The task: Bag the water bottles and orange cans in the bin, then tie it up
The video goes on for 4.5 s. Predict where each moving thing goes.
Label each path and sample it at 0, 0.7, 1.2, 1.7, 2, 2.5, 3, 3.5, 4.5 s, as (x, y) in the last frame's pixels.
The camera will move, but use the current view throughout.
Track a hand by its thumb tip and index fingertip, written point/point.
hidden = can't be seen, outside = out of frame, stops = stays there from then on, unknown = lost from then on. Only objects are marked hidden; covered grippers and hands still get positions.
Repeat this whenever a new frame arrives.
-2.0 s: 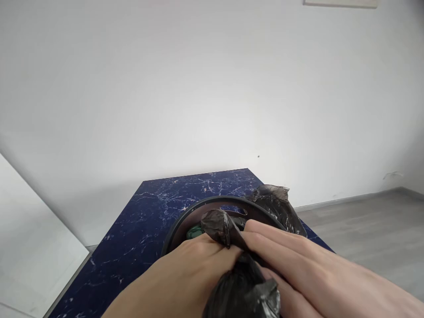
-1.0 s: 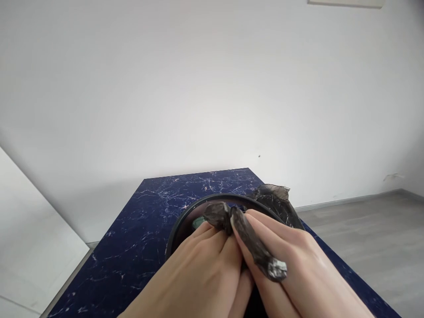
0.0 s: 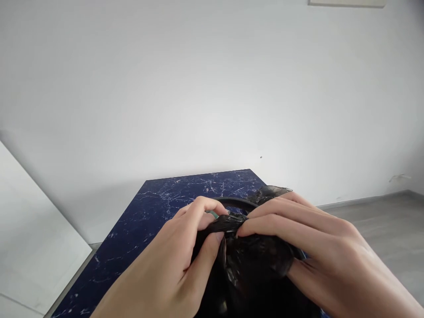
filled black trash bag: (242, 261) (241, 268) (236, 260) (232, 250) (227, 254) (230, 260) (226, 260) (230, 259) (230, 259)
left hand: (222, 230)/(226, 210) (241, 216)/(237, 225) (225, 210)/(212, 223) (200, 198)/(187, 206) (194, 193)/(183, 203) (204, 197)/(197, 214) (212, 202)/(208, 200) (216, 209)/(213, 211) (208, 205)/(202, 217)
right hand: (277, 234)/(245, 245) (295, 241)/(270, 253) (284, 259)/(296, 296) (301, 277)/(269, 265) (289, 261)/(285, 247) (253, 261)/(253, 273) (251, 262)/(249, 277) (247, 263)/(271, 289) (249, 266)/(268, 298)

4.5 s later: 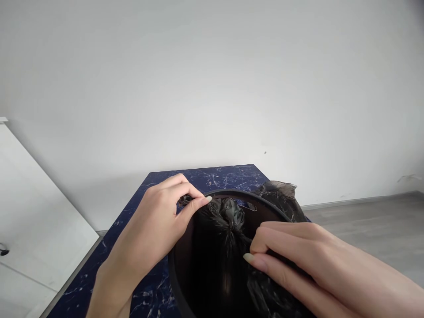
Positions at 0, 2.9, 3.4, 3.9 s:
filled black trash bag: (230, 247) hidden hidden (332, 307)
mauve plastic bin with black rim: (242, 283) (239, 277) (224, 268) (202, 237)
left hand: (210, 196)/(204, 207) outside (213, 317)/outside (201, 248)/(192, 261)

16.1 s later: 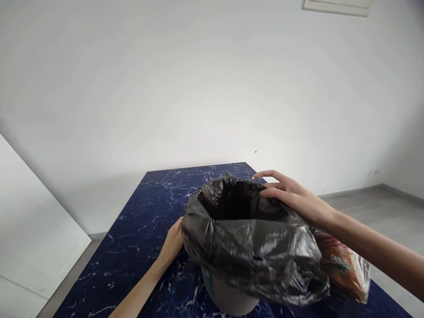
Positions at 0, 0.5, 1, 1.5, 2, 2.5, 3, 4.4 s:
mauve plastic bin with black rim: (235, 278) (254, 193) (268, 185) stops
empty black bin liner: (252, 234) (260, 175) (273, 172) stops
left hand: (194, 218)/(198, 225) (197, 227)/(200, 234) (199, 226)/(202, 233) (199, 226)/(201, 232) (203, 229)/(204, 236) stops
right hand: (259, 189)/(254, 178) (280, 170)/(283, 162) (276, 200)/(276, 194) (214, 234)/(211, 238) (221, 231)/(222, 240) (225, 237)/(226, 242) stops

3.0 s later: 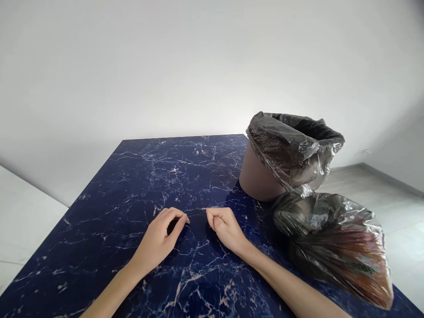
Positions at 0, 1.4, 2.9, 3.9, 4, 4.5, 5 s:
right hand: (214, 224)/(216, 231) (215, 222)/(213, 232) (215, 230)/(212, 244) (215, 230)/(211, 242) (215, 230)/(211, 242) (215, 232)/(211, 243) (233, 258)/(234, 273)

